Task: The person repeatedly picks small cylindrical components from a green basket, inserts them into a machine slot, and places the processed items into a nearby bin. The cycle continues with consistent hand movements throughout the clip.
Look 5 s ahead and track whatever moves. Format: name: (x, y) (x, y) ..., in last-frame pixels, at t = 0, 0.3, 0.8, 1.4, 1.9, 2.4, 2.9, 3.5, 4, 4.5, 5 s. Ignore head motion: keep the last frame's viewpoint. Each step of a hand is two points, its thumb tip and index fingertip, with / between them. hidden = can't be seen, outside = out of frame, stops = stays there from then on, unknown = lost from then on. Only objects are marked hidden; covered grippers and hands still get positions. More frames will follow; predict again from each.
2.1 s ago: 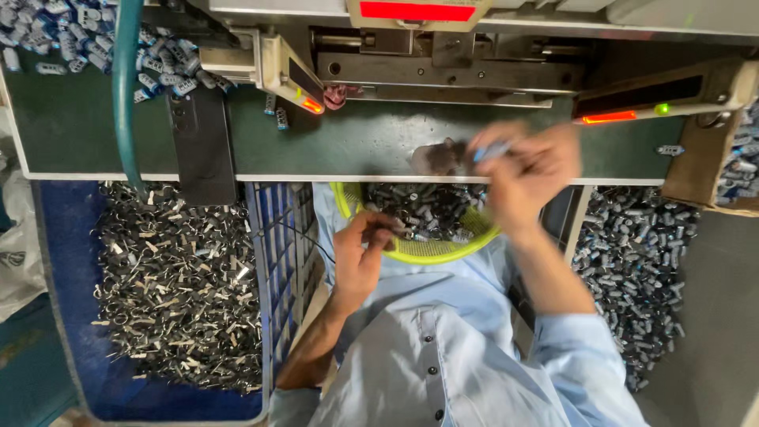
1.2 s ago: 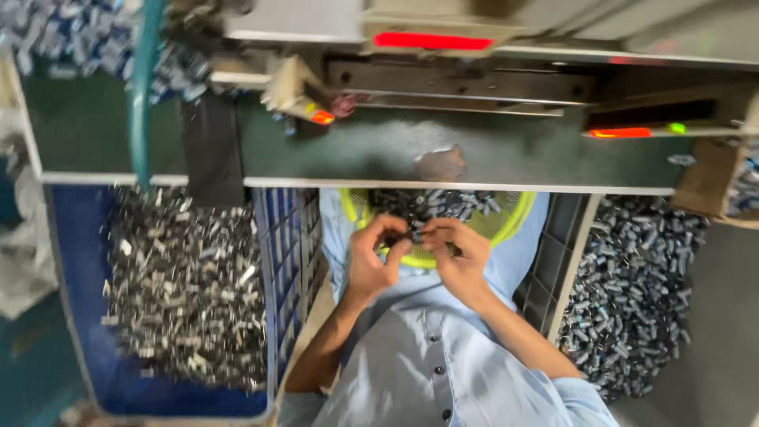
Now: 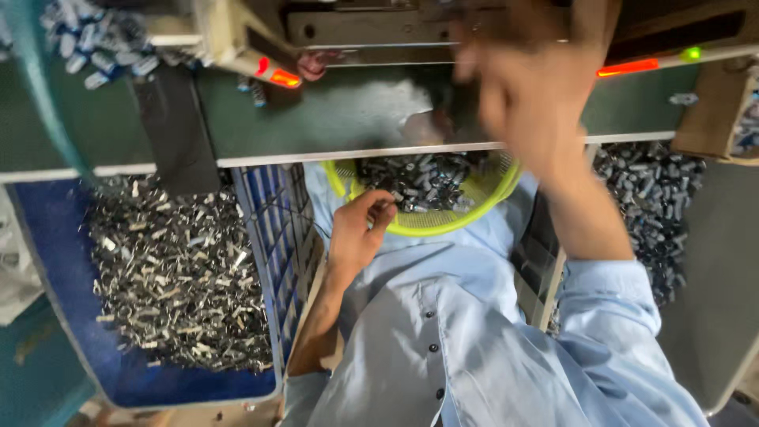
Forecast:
small grey-blue cylindrical component: hidden hidden (425, 209) (438, 202) (493, 100) hidden hidden hidden hidden hidden hidden
small grey-blue cylindrical component: hidden hidden hidden hidden hidden hidden (449, 198) (435, 188) outside hidden hidden
small grey-blue cylindrical component: hidden hidden hidden hidden hidden hidden hidden hidden hidden (404, 201) (426, 196)
left hand: (394, 212)/(390, 202) (401, 209)/(399, 203) (416, 227)/(410, 208) (420, 216)/(416, 199) (377, 232)/(374, 221) (469, 178)/(484, 162) (442, 214)/(446, 194) (413, 212)/(416, 200) (408, 204)/(406, 200) (398, 210)/(391, 205) (406, 207)/(409, 199)
right hand: (490, 72)/(474, 70) (467, 184)/(464, 174) (446, 209)/(443, 191) (441, 202)/(460, 189) (473, 102)/(495, 84) unknown

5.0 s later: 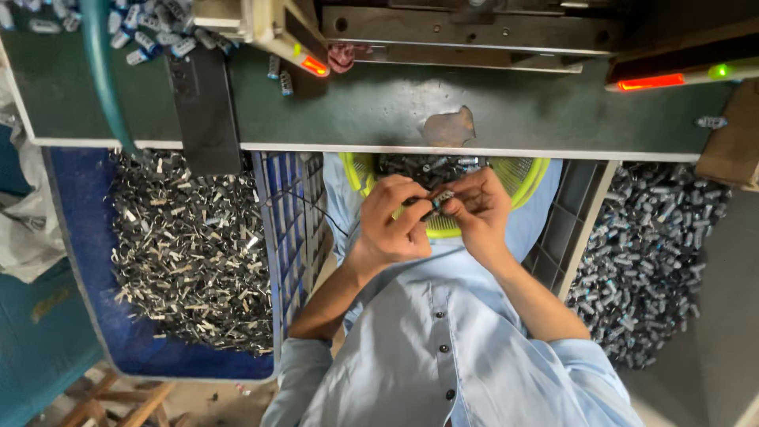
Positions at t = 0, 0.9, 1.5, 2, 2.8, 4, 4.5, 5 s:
small grey-blue cylindrical component: hidden hidden (468, 206) (490, 157) hidden hidden hidden hidden
left hand: (420, 207)/(424, 199) (461, 174)/(464, 153) (459, 205)/(453, 199) (407, 204)/(407, 198) (404, 225)/(401, 220) (430, 202)/(427, 192) (461, 192)/(462, 182) (454, 209)/(455, 202)

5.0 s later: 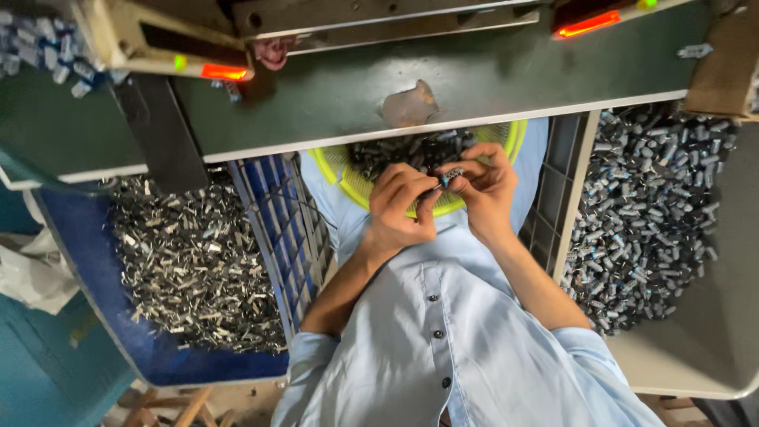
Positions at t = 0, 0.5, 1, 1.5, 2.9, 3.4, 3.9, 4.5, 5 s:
small grey-blue cylindrical component: hidden hidden (387, 187) (412, 182) hidden hidden hidden hidden hidden
small grey-blue cylindrical component: hidden hidden hidden hidden hidden (414, 169) (436, 188) (460, 161) hidden
left hand: (433, 187)/(431, 180) (388, 194)/(384, 191) (384, 186)/(381, 177) (389, 190)/(379, 182) (442, 157)/(447, 150) (404, 183)/(420, 160) (435, 194)/(430, 184) (403, 214)/(403, 205) (370, 195)/(382, 196)
right hand: (449, 179)/(466, 171) (445, 159)/(460, 142) outside (418, 184)/(429, 169) unknown

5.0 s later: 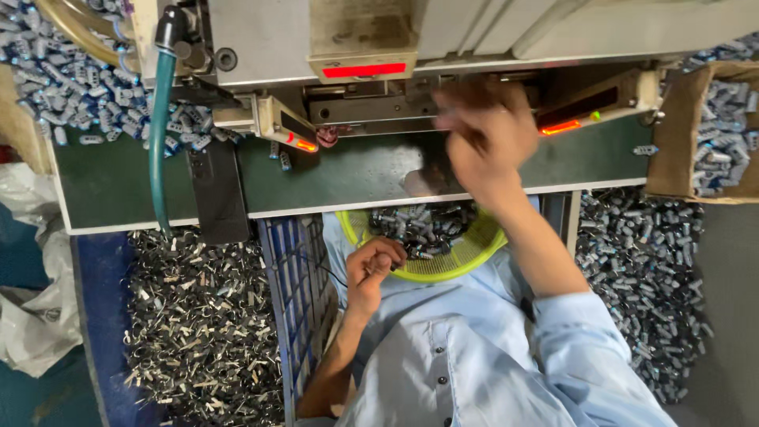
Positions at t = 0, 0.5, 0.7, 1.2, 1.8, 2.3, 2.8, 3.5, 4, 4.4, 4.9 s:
small grey-blue cylindrical component: hidden hidden (405, 259) (405, 246) (419, 240) (465, 147) hidden hidden hidden hidden hidden
small grey-blue cylindrical component: hidden hidden hidden hidden hidden hidden hidden (454, 245) (440, 252) (435, 246) hidden
left hand: (387, 258)/(397, 261) (381, 257)/(385, 259) (393, 263)/(391, 259) (401, 245)/(398, 236) (411, 252)/(404, 247) (306, 279)/(362, 296) (438, 234)/(433, 234) (441, 249)/(449, 237) (435, 257)/(431, 244) (417, 261)/(427, 251) (431, 267)/(426, 250)
right hand: (468, 124)/(464, 122) (413, 236)/(421, 208) (402, 249)/(406, 244) (417, 244)/(413, 238) (419, 245)/(433, 230) (462, 139)/(485, 133) (447, 90)/(431, 83) (465, 251)/(469, 236) (449, 252)/(452, 250) (432, 252)/(445, 243) (442, 100)/(444, 93)

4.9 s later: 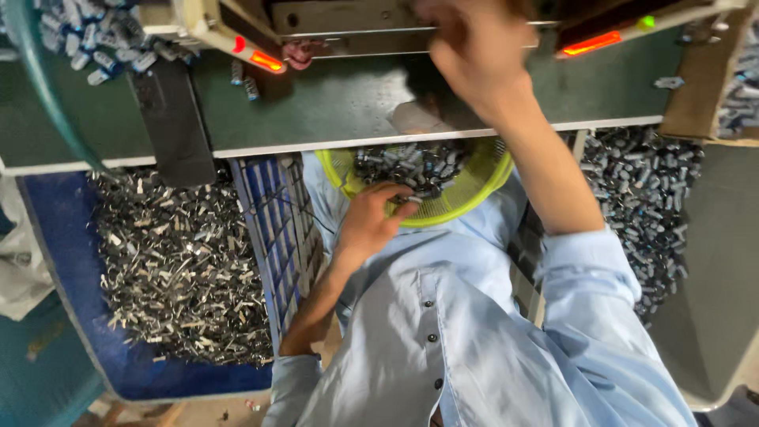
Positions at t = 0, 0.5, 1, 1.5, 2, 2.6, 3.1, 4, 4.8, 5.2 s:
small grey-blue cylindrical component: hidden hidden (411, 210) (434, 193) (450, 166) hidden hidden hidden hidden hidden
small grey-blue cylindrical component: hidden hidden hidden hidden hidden hidden (405, 214) (440, 166) hidden hidden
left hand: (418, 211)/(413, 193) (463, 163)/(460, 154) (403, 206)/(405, 200) (422, 199)/(415, 192) (403, 201)/(402, 193) (379, 198)/(384, 215) (402, 221)/(389, 206) (289, 289)/(298, 277) (404, 190)/(402, 182) (403, 198)/(409, 187)
right hand: (439, 11)/outside (443, 7)/outside (414, 207)/(418, 190) (446, 195)/(453, 185) (446, 167)/(461, 151) outside (402, 215)/(402, 203) (445, 164)/(458, 153) (451, 17)/(433, 1) (447, 198)/(448, 188)

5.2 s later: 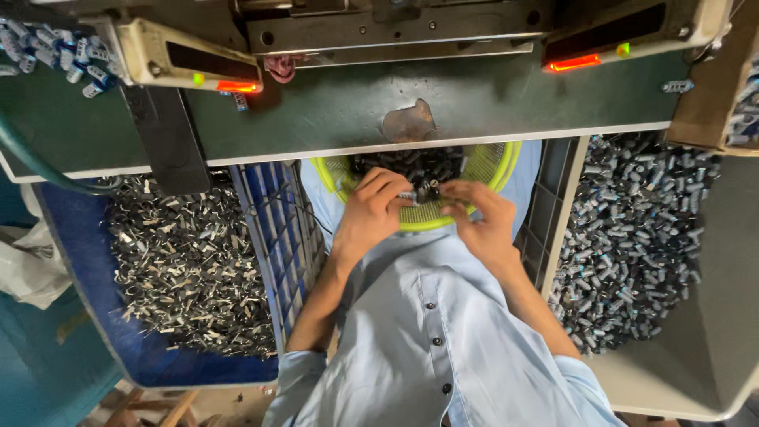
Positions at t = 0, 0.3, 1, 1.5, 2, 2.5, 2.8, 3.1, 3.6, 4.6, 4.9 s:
small grey-blue cylindrical component: (407, 196) (420, 207) (430, 196) outside hidden hidden hidden hidden hidden hidden hidden
small grey-blue cylindrical component: hidden hidden hidden hidden hidden (417, 195) (411, 202) (462, 116) hidden hidden hidden
small grey-blue cylindrical component: hidden hidden hidden hidden hidden hidden hidden hidden hidden (426, 192) (436, 160)
left hand: (402, 199)/(407, 189) (413, 214)/(416, 200) (418, 210)/(412, 202) (391, 200)/(388, 194) (351, 215)/(369, 219) (404, 208)/(397, 200) (394, 214)/(389, 208) (377, 220)/(384, 212) (395, 173)/(397, 163) (390, 242)/(397, 233) (341, 241)/(370, 218)
right hand: (445, 202)/(445, 192) (431, 211)/(431, 196) (432, 195)/(452, 185) (462, 15)/(462, 11) (385, 186)/(383, 163) (422, 198)/(431, 187) (419, 196)/(434, 188) (467, 106)/(494, 107) unknown

